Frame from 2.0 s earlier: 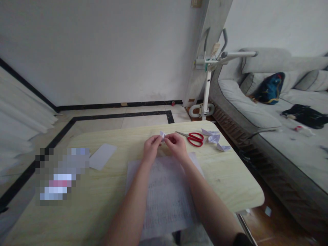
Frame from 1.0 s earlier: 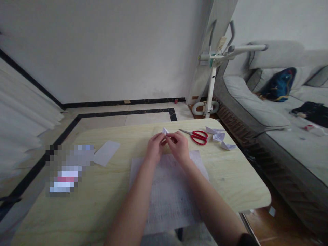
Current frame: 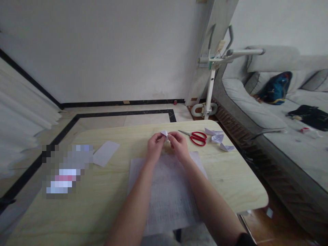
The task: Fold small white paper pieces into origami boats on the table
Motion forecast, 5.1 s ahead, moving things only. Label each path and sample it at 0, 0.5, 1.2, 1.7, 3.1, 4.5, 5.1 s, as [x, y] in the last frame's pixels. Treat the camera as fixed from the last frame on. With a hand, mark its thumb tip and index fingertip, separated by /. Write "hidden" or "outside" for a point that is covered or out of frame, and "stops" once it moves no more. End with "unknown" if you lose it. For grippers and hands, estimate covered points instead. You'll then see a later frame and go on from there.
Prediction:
small folded white paper piece: [165, 135] [167, 136] [168, 135] [230, 136] hidden [168, 138] [167, 133]
folded white paper boat: [227, 148] [227, 148] [227, 148] [227, 148] [224, 151] [165, 137] [158, 135]
left hand: [166, 136]/[167, 134] [165, 134]/[167, 134] [166, 137]/[167, 136] [166, 138]/[167, 136] [166, 138]/[168, 139] [162, 135]/[167, 132] [153, 130]/[157, 127]

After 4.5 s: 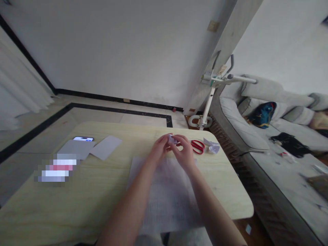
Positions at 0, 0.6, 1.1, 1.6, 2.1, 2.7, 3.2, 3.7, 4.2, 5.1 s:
folded white paper boat: [171, 139] [163, 137] [165, 139] [165, 137] [168, 139] [171, 139] stops
left hand: [168, 137]/[173, 136] [160, 132]/[163, 130] [167, 137]/[165, 131] [170, 137]/[167, 133] [170, 140]/[170, 135] [171, 141]/[171, 134] [168, 142]/[170, 135] [168, 142]/[171, 136] [168, 140]/[169, 136] [169, 138]/[168, 134]
right hand: [172, 144]/[171, 138] [176, 136]/[175, 135] [177, 138]/[176, 137] [171, 142]/[172, 135] [171, 145]/[171, 135] [173, 145]/[173, 134] [174, 145]/[173, 134] [174, 144]/[174, 133] [173, 145]/[173, 134] [173, 141]/[172, 139]

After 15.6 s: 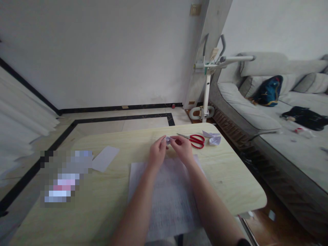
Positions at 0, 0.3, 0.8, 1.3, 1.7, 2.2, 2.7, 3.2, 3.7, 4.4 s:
right hand: [172, 140]/[170, 140] [171, 141]/[169, 141] [171, 141]/[169, 141] [171, 142]/[169, 140] [171, 142]/[169, 140] [170, 141]/[169, 139] [170, 140]/[169, 139] [171, 140]/[169, 139] [166, 141]/[165, 136] [170, 147]/[166, 140]

